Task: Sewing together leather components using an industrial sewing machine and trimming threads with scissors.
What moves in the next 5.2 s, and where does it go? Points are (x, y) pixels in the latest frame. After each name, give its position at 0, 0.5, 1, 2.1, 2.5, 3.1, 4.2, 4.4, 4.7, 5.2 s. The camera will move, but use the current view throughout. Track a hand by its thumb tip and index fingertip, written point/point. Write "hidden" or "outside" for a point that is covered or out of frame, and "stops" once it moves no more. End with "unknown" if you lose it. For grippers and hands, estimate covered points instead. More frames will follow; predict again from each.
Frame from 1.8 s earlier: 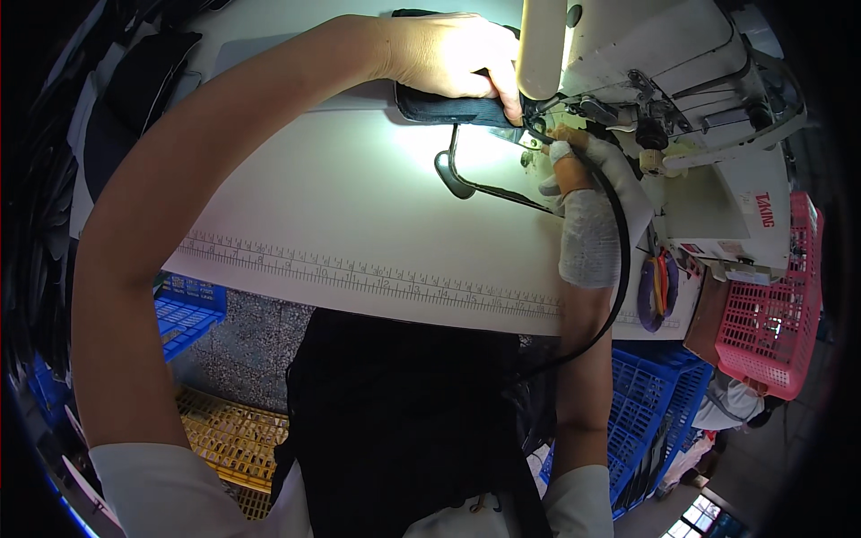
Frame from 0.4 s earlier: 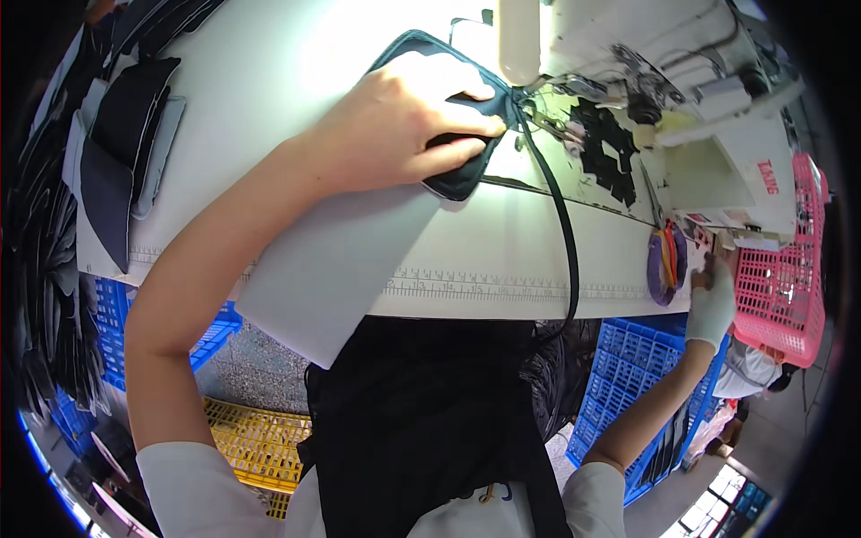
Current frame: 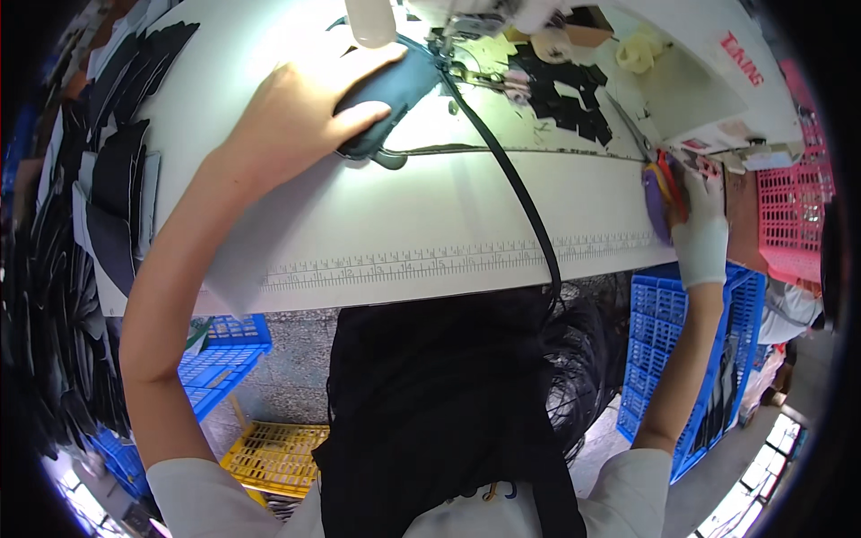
dark square leather panel with grey flap: (383, 91) (379, 59) (374, 60) (378, 78) (368, 86) (353, 75) (378, 72) (371, 72) (376, 67) (374, 66)
scissors with purple-wrapped red and yellow handles: (659, 172) (613, 188) (535, 162) (663, 172) stops
long black piping strip: (525, 202) (525, 202) (525, 202) (525, 202) (567, 164) (527, 197) (503, 226) (582, 190) (510, 221) (475, 229)
left hand: (375, 107)/(391, 74) (372, 55)/(386, 28) (365, 35)/(352, 44) (387, 61)/(404, 44) (403, 68)/(429, 62) (419, 67)/(426, 50) (419, 77)/(420, 41) (422, 70)/(421, 41) (413, 65)/(422, 40) (425, 50)/(419, 26)
right hand: (682, 205)/(687, 175) (598, 187)/(571, 215) (529, 118)/(500, 189) (558, 174)/(545, 125) (493, 99)/(484, 64) (489, 123)/(474, 96) (483, 189)/(452, 139) (496, 139)/(480, 109) (468, 183)/(448, 144) (453, 212)/(430, 168)

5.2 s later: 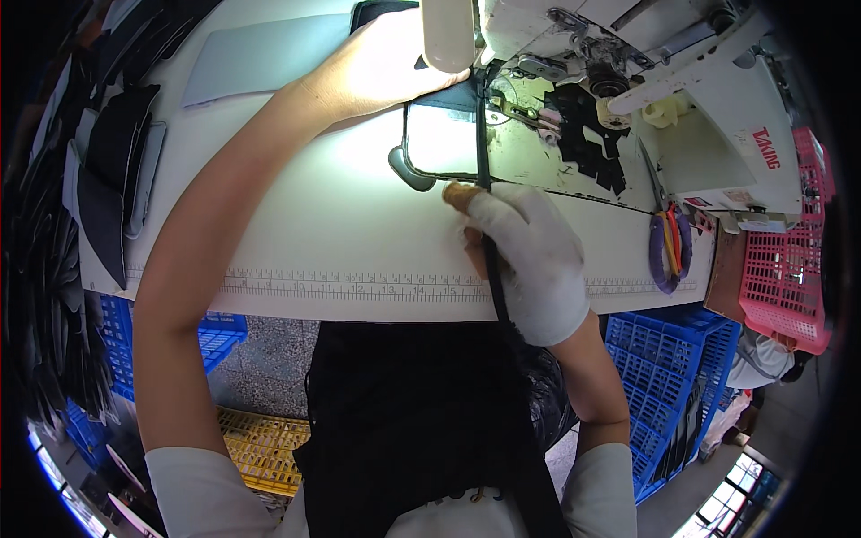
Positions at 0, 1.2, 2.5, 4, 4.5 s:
dark square leather panel with grey flap: (410, 74) (407, 82) (408, 152) (402, 130) (418, 129)
scissors with purple-wrapped red and yellow handles: (666, 226) (666, 226) (666, 226) (662, 219) (562, 221)
long black piping strip: (492, 262) (601, 222) (632, 198) (491, 268) (426, 271)
left hand: (467, 69)/(462, 43) (434, 96)/(460, 83) (460, 166)/(468, 147) (451, 158)/(440, 138) (449, 158)/(442, 145)
right hand: (470, 240)/(457, 194) (514, 133)/(513, 103) (523, 122)/(518, 94) (669, 249)/(680, 225) (581, 245)/(590, 245)

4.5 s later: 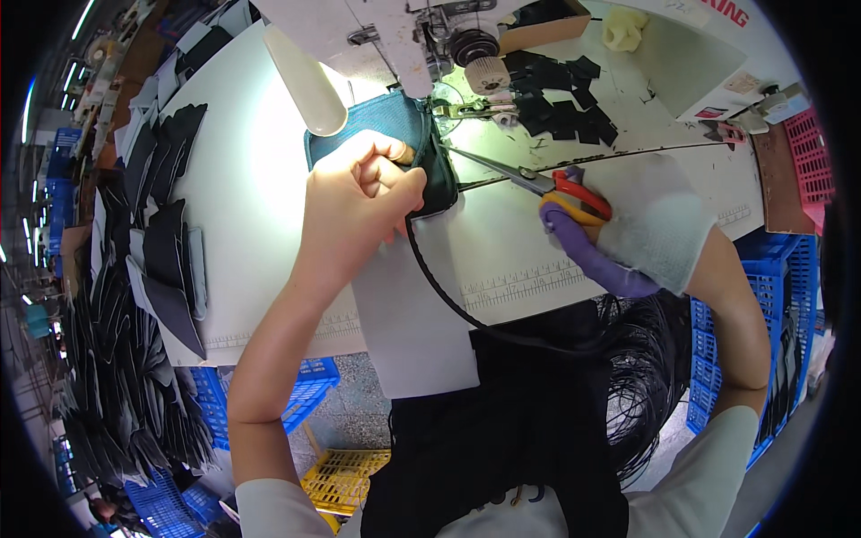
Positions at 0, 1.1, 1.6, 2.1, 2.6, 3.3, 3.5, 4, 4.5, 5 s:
scissors with purple-wrapped red and yellow handles: (562, 196) (565, 150) (554, 145) (624, 201) (670, 248) (627, 252) (577, 234) (557, 213) (548, 206) (541, 197)
long black piping strip: (437, 289) (455, 288) (455, 291) (423, 304) (468, 303) (422, 293) (404, 294) (409, 292) (409, 296) (422, 291)
left hand: (414, 184)/(407, 173) (422, 181)/(417, 169) (424, 184)/(419, 170) (414, 182)/(415, 163) (511, 142)/(514, 133) (424, 139)/(427, 141) (392, 142)/(396, 145) (393, 135)/(393, 134) (405, 132)/(391, 148) (412, 141)/(391, 154)
right hand: (589, 215)/(603, 210) (614, 170)/(602, 152) (598, 162)/(592, 147) (623, 209)/(639, 214) (664, 260)/(682, 270) (629, 259)/(651, 258) (596, 242)/(618, 241) (582, 236)/(611, 239) (571, 221)/(600, 235) (562, 218)/(592, 234)

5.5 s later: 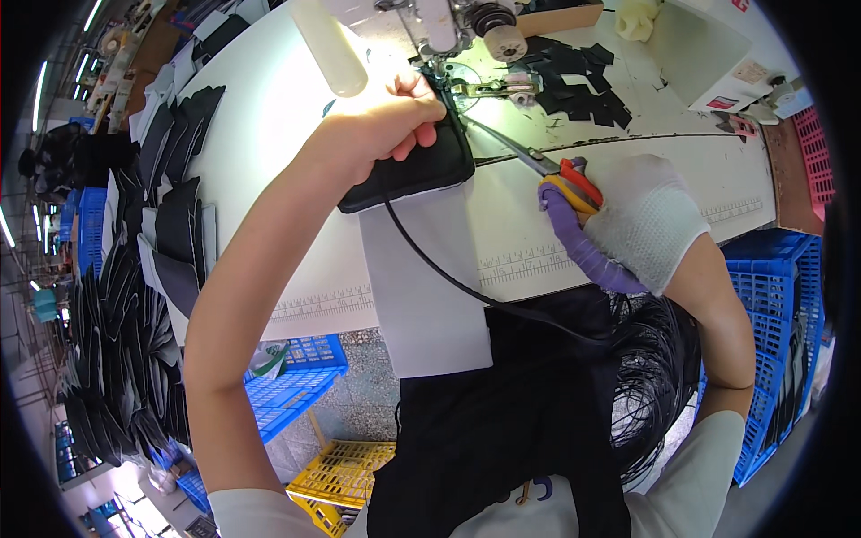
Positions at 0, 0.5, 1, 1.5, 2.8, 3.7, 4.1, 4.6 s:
dark square leather panel with grey flap: (408, 159) (408, 159) (408, 159) (408, 159) (405, 133) (408, 127) (397, 100) (388, 108)
scissors with purple-wrapped red and yellow handles: (562, 182) (555, 178) (529, 187) (521, 183) (547, 163) (563, 169) (620, 165) (697, 160)
long black piping strip: (444, 276) (450, 275) (447, 278) (444, 284) (393, 291) (399, 287) (401, 272) (393, 288)
left hand: (432, 112)/(422, 118) (435, 112)/(431, 118) (429, 110)/(424, 120) (431, 125)/(427, 117) (411, 149)/(438, 108) (407, 137)/(440, 115) (371, 115)/(408, 88) (364, 130)/(393, 98)
right hand: (588, 206)/(619, 225) (578, 210)/(611, 232) (552, 235)/(586, 255) (549, 233)/(582, 250) (553, 177)/(599, 206) (571, 190)/(606, 211) (618, 185)/(639, 188) (706, 189)/(715, 179)

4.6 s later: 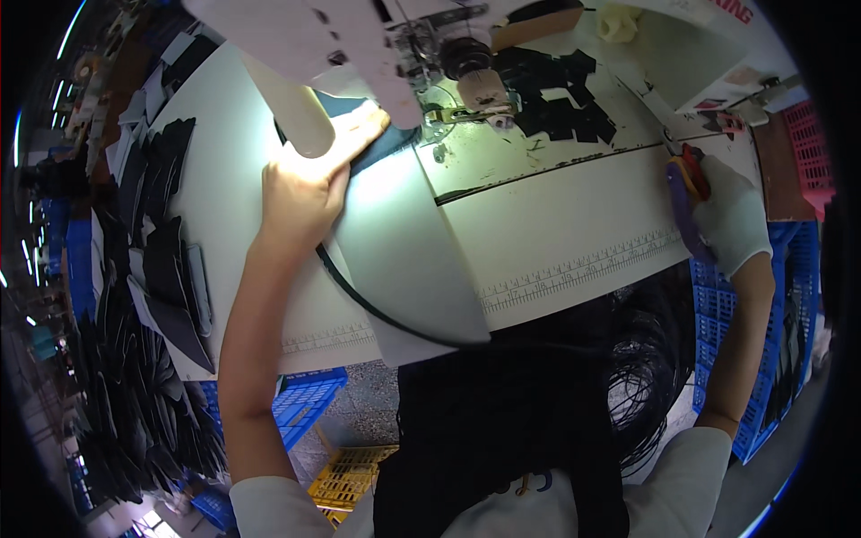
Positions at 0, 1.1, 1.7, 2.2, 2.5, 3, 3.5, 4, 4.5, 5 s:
dark square leather panel with grey flap: (361, 137) (362, 178) (368, 189) (353, 227) (348, 233) (355, 230) (354, 229) (354, 229) (364, 220) (370, 240)
long black piping strip: (383, 319) (525, 277) (399, 306) (432, 298) (440, 303) (442, 310) (323, 356) (383, 400) hidden hidden
left hand: (338, 160)/(366, 125) (381, 240)/(371, 188) (334, 164)/(340, 185) (341, 141)/(334, 125) (346, 125)/(352, 111) (345, 157)/(341, 147) (182, 286)/(194, 267) (239, 422)/(213, 411) (379, 193)/(344, 158) (391, 199)/(362, 164)
right hand: (693, 192)/(702, 180) (524, 352)/(532, 335) (494, 345)/(475, 331) (441, 297)/(409, 269) (441, 299)/(409, 269) (440, 300)/(411, 267) (542, 343)/(555, 315) (560, 347)/(555, 331) (595, 342)/(589, 332) (709, 207)/(714, 172)

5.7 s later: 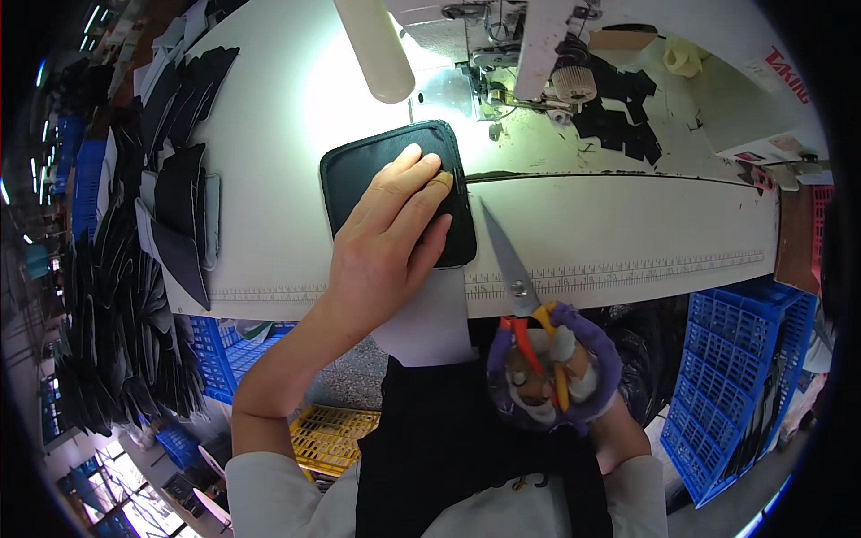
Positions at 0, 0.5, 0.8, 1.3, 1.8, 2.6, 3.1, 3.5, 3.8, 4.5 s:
dark square leather panel with grey flap: (398, 202) (399, 198) (400, 197) (392, 195) (388, 201) (375, 204) stops
scissors with purple-wrapped red and yellow handles: (531, 320) (519, 314) (514, 310) (494, 309) (476, 314) (465, 310) (461, 318) (457, 322) (457, 316) (461, 313)
left hand: (439, 224)/(450, 186) (435, 221)/(446, 183) (431, 222)/(445, 186) (416, 220)/(435, 190) (414, 226)/(433, 198) (392, 219)/(412, 196) (403, 206)/(413, 191) (402, 211)/(411, 194) (403, 215)/(414, 200) (408, 209)/(414, 200)
right hand: (552, 313)/(507, 339) (546, 294)/(508, 360) (543, 287)/(518, 366) (519, 288)/(485, 365) (504, 294)/(465, 372) (487, 293)/(454, 332) (480, 312)/(449, 365) (478, 317)/(439, 370) (477, 306)/(439, 345) (480, 306)/(439, 331)

